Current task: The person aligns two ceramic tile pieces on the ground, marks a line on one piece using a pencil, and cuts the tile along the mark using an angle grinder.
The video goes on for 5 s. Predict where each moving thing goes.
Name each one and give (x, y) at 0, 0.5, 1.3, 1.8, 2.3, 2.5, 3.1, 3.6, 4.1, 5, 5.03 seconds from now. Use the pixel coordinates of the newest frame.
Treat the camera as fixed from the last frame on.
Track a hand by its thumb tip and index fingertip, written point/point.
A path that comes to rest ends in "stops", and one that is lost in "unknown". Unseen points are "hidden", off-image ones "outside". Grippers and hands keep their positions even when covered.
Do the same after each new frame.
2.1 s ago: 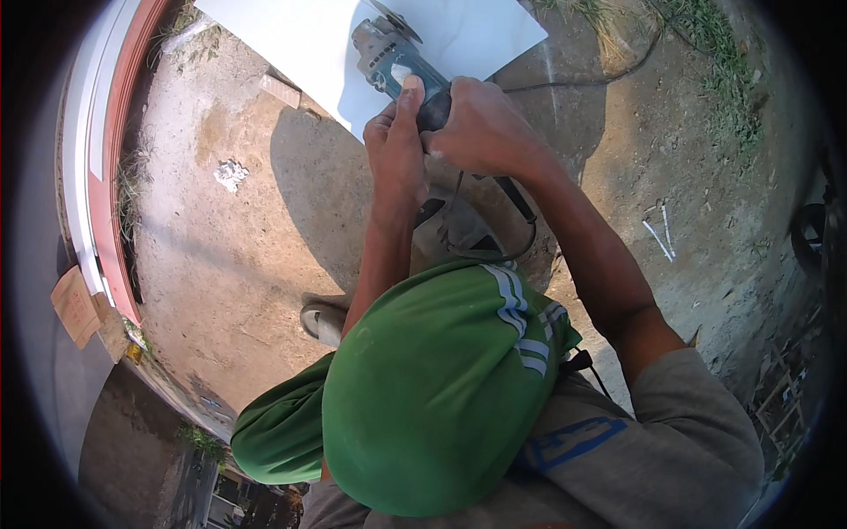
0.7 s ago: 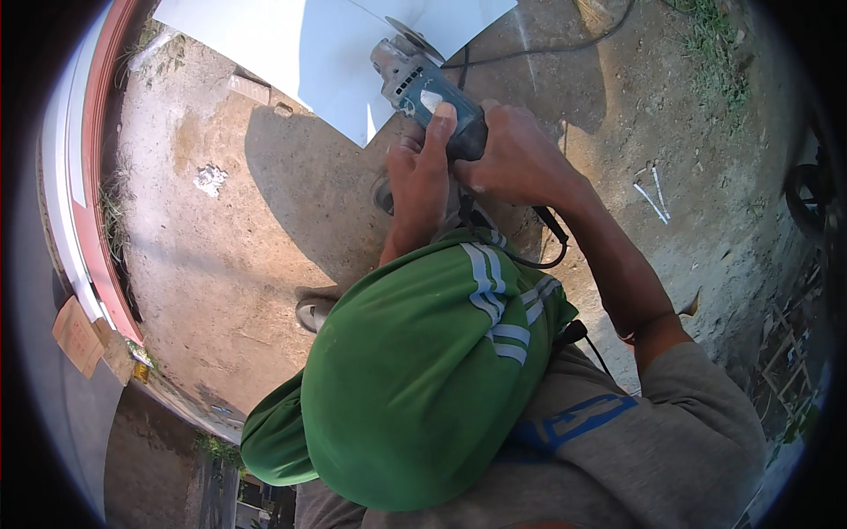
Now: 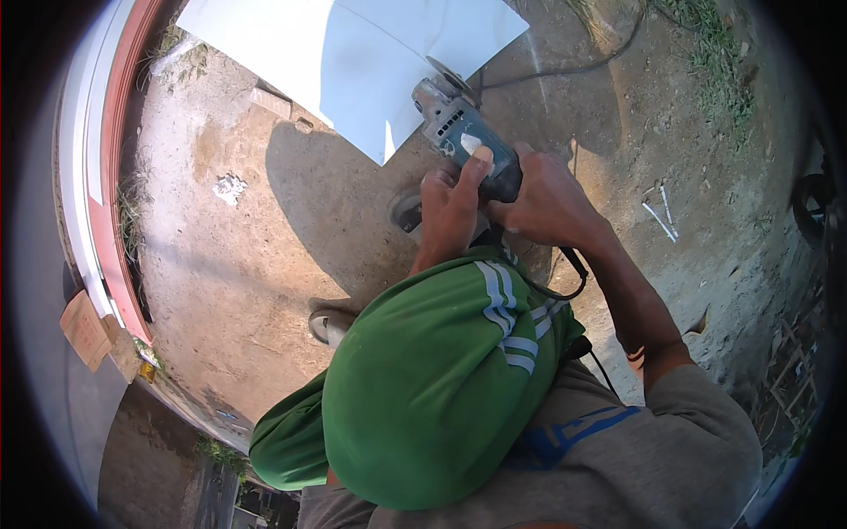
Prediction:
teal corded angle grinder: (468, 138) (423, 98) (460, 131) (393, 69) (345, 35) (325, 26) (288, 5) outside outside outside (195, 2)
left hand: (480, 152)/(492, 163) (436, 113)/(453, 124) (477, 139)/(483, 147) (409, 71)/(427, 93) (355, 38)/(377, 54) (335, 25)/(355, 38) (294, 1)/(316, 16) outside/(284, 16) outside/(263, 4) outside outside/(223, 4)
right hand: (496, 203)/(518, 179) (457, 164)/(482, 144) (493, 199)/(513, 171) (434, 136)/(459, 108) (386, 91)/(413, 82) (364, 79)/(390, 71) (321, 50)/(345, 38) (288, 27)/(313, 18) (264, 14)/(288, 3) (232, 21)/(255, 7) (228, 28)/(251, 11)

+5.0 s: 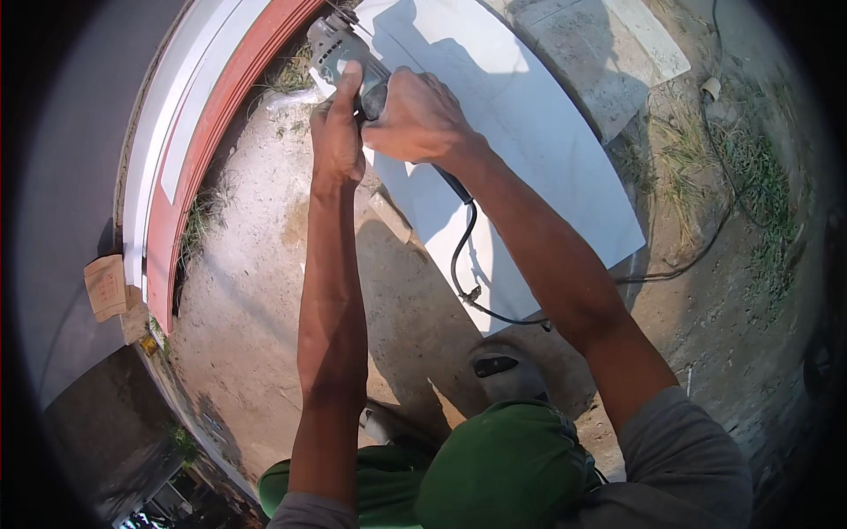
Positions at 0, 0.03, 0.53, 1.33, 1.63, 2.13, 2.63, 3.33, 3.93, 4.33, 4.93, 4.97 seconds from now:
teal corded angle grinder: (352, 67) (346, 73) (370, 127) (372, 55) (370, 55) (365, 48) (357, 40) (357, 35) (361, 39) (365, 41) stops
left hand: (363, 66)/(378, 80) (356, 76)/(372, 87) (371, 138)/(391, 140) (368, 57)/(382, 60) (366, 59)/(380, 61) (361, 52)/(376, 56) (352, 41)/(367, 49) (353, 38)/(365, 48) (358, 42)/(371, 57) (364, 44)/(378, 61) (362, 48)/(379, 70) (363, 48)/(380, 71)
right hand: (382, 123)/(408, 115) (378, 132)/(404, 120) (398, 193)/(423, 163) (384, 105)/(407, 100) (384, 105)/(407, 100) (374, 96)/(393, 89) (366, 82)/(381, 78) (358, 76)/(378, 73) (363, 81)/(381, 79) (369, 86)/(388, 85) (371, 90)/(398, 86) (371, 92)/(398, 87)

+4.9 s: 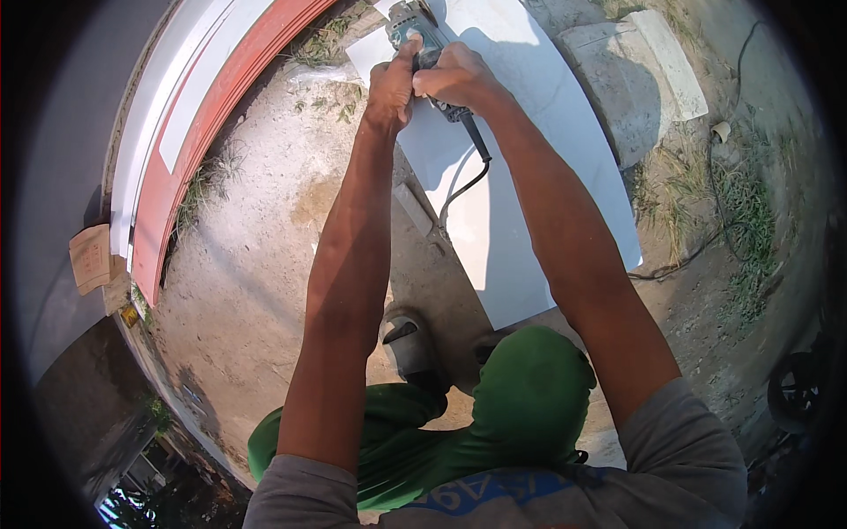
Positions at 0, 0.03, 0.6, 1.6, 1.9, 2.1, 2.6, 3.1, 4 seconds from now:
teal corded angle grinder: (418, 36) (419, 37) (425, 44) (432, 54) (433, 58) (435, 59) (439, 66) (442, 73) (451, 83)
left hand: (416, 38)/(424, 61) (418, 38)/(425, 62) (424, 45)/(431, 69) (428, 54)/(435, 81) (435, 59)/(438, 81) (437, 61)/(439, 83) (436, 65)/(439, 96) (434, 70)/(442, 96) (449, 82)/(454, 110)
right hand: (420, 83)/(444, 82) (420, 85)/(444, 84) (427, 93)/(450, 89) (433, 106)/(457, 105) (438, 110)/(461, 109) (439, 110)/(460, 108) (442, 117)/(463, 115) (446, 123)/(466, 125) (454, 136)/(474, 137)

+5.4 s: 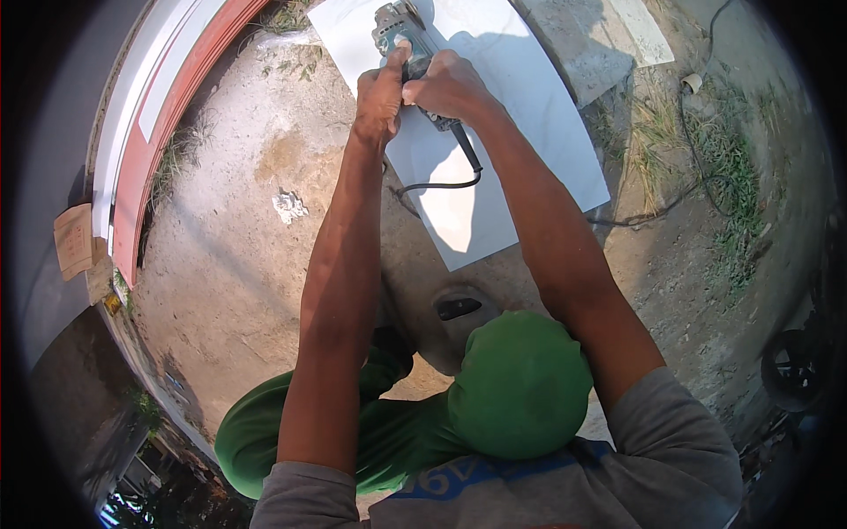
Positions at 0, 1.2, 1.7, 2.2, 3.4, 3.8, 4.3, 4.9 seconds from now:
teal corded angle grinder: (406, 44) (413, 56) (419, 62) (422, 66) (430, 80) (432, 85) (438, 90) (440, 99)
left hand: (405, 46)/(414, 67) (412, 59)/(422, 87) (417, 65)/(424, 91) (418, 69)/(430, 93) (427, 82)/(440, 102) (429, 88)/(442, 106) (433, 94)/(445, 115) (440, 102)/(450, 125)
right hand: (407, 92)/(432, 87) (417, 110)/(439, 106) (424, 116)/(445, 114) (428, 120)/(447, 121) unknown

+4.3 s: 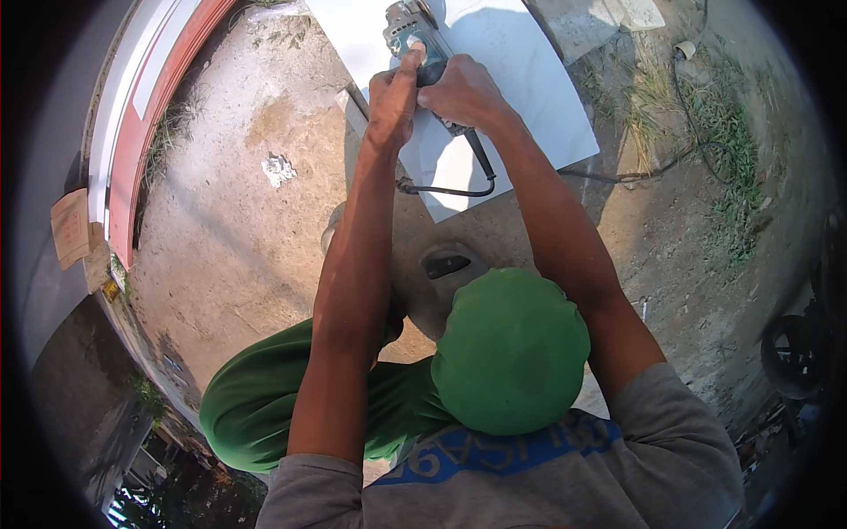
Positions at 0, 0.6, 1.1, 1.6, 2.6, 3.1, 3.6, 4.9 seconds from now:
teal corded angle grinder: (420, 46) (422, 54) (425, 58) (430, 63) (425, 88) (495, 110) (676, 265) (443, 86)
left hand: (414, 49)/(429, 72) (421, 56)/(433, 81) (425, 57)/(437, 84) (429, 64)/(439, 87) (429, 92)/(446, 107) (436, 14)/(432, 6) (676, 315)/(665, 295) (445, 86)/(450, 102)
right hand: (425, 97)/(445, 97) (429, 107)/(449, 108) (432, 110)/(451, 113) (437, 119)/(456, 120) (438, 146)/(469, 130) (388, 63)/(446, 60) (620, 317)/(648, 306) (447, 144)/(465, 141)

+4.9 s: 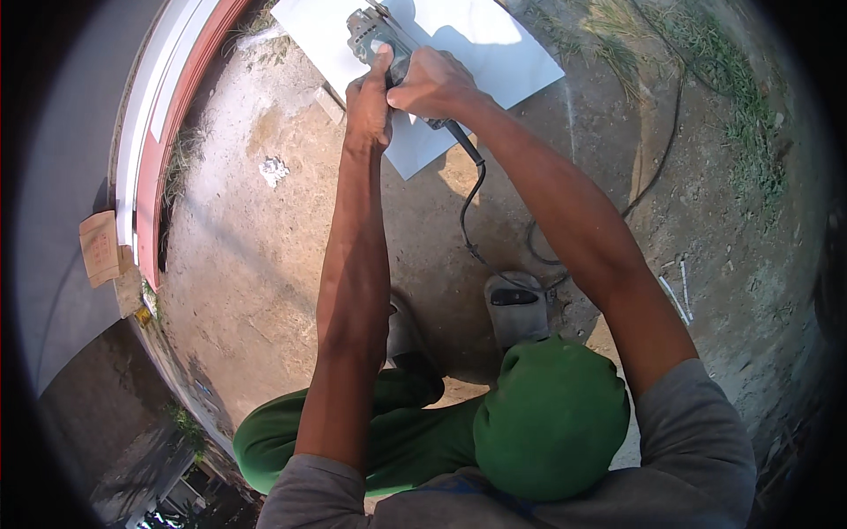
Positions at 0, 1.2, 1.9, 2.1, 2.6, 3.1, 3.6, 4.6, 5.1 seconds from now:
teal corded angle grinder: (384, 50) (380, 47) (389, 51) (390, 51) (394, 56) (399, 60) (403, 63) (412, 72) (416, 79)
left hand: (383, 48)/(402, 68) (381, 43)/(390, 59) (393, 52)/(399, 71) (395, 53)/(400, 74) (402, 57)/(408, 84) (404, 59)/(412, 82) (406, 62)/(414, 84) (415, 72)/(429, 99) (421, 79)/(433, 103)
right hand: (398, 99)/(420, 97) (393, 87)/(418, 86) (400, 96)/(416, 97) (401, 100)/(425, 96) (405, 103)/(423, 102) (408, 105)/(429, 104) (413, 108)/(434, 106) (426, 121)/(448, 119) (434, 129)/(454, 128)

